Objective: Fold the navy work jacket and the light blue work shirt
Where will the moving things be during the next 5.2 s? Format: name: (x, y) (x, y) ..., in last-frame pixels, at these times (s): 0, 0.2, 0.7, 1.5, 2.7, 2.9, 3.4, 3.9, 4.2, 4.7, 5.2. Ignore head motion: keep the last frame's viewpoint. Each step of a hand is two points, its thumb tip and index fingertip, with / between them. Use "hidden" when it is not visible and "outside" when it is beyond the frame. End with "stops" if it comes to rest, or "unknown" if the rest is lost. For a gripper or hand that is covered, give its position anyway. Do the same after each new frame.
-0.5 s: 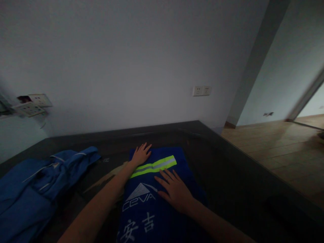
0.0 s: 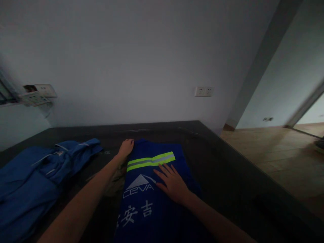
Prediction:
left hand: (136, 141)/(136, 140) (133, 141)/(131, 140) (139, 139)/(137, 139) (142, 150)/(144, 141) (145, 140)/(141, 141) (143, 142)/(140, 142) (138, 137)/(138, 143) unknown

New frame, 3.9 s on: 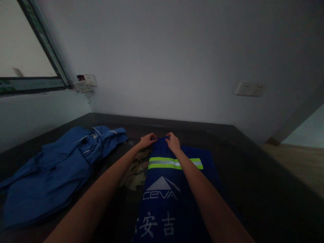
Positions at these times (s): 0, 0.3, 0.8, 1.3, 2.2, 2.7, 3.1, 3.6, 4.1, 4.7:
right hand: (167, 139)/(166, 136) (166, 140)/(165, 138) (171, 143)/(168, 139) (173, 148)/(170, 142) (196, 171)/(197, 160) (189, 159)/(188, 151) (188, 159)/(186, 152) (201, 217)/(191, 194) (202, 235)/(191, 206) outside

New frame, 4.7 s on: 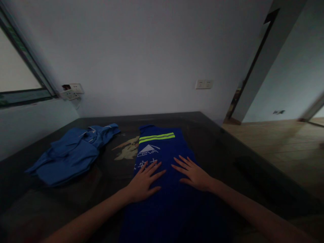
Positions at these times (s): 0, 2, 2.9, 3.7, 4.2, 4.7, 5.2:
navy work jacket with reflective stripe: (167, 182) (173, 158) (168, 166) (172, 181) (176, 170) (169, 172) (166, 170)
left hand: (159, 188)/(166, 171) (139, 157)/(144, 160) (142, 194)/(145, 180) (143, 174)/(143, 172) (138, 140)/(142, 140) (142, 142)/(142, 142) (141, 136)/(141, 136)
right hand: (180, 182)/(172, 167) (196, 156)/(192, 159) (198, 183)/(191, 160) (196, 170)/(195, 163) (193, 133)/(192, 127) (178, 139)/(177, 136) (175, 132)/(174, 130)

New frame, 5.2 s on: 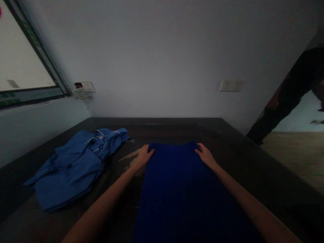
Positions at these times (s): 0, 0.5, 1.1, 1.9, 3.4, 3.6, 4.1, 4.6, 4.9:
left hand: (154, 148)/(153, 147) (147, 146)/(149, 144) (151, 147)/(152, 145) (153, 140)/(152, 140) (152, 145)/(153, 142) (153, 142)/(154, 138) (162, 155)/(162, 147) (141, 169)/(141, 164) (138, 215)/(142, 207)
right hand: (196, 147)/(194, 143) (196, 149)/(194, 144) (196, 149)/(195, 144) (197, 146)/(195, 147) (199, 148)/(198, 143) (206, 144)/(204, 138) (189, 160)/(188, 151) (228, 176)/(223, 174) (254, 233)/(249, 230)

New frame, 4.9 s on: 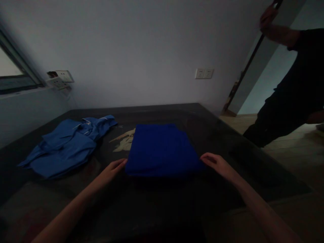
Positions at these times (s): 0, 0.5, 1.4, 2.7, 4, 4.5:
left hand: (128, 160)/(131, 160) (135, 171)/(139, 163) (137, 179)/(139, 167) (137, 154)/(137, 149) (144, 177)/(150, 165) (156, 188)/(161, 168)
right hand: (201, 159)/(201, 161) (199, 161)/(200, 161) (193, 174)/(197, 175) (202, 152)/(203, 150) (178, 139)/(174, 137) (136, 137)/(137, 131)

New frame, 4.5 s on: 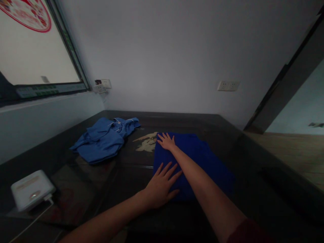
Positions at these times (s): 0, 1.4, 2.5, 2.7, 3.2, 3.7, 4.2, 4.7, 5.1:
navy work jacket with reflective stripe: (188, 164) (188, 164) (188, 164) (188, 164) (185, 166) (183, 162) (184, 160) (204, 153) (226, 144)
left hand: (178, 193)/(183, 173) (175, 168)/(180, 158) (169, 144)/(170, 137) (168, 139)/(169, 135) (160, 139)/(157, 142) (163, 139)/(162, 137) (164, 138)/(162, 134) (178, 132)/(175, 123) (197, 127)/(194, 118)
right hand: (158, 141)/(158, 135) (196, 165)/(195, 155) (189, 145)/(190, 140) (190, 143)/(191, 138) (217, 154)/(221, 164) (207, 160)/(208, 158) (206, 162)/(207, 148) (225, 146)/(222, 134) (246, 139)/(241, 129)

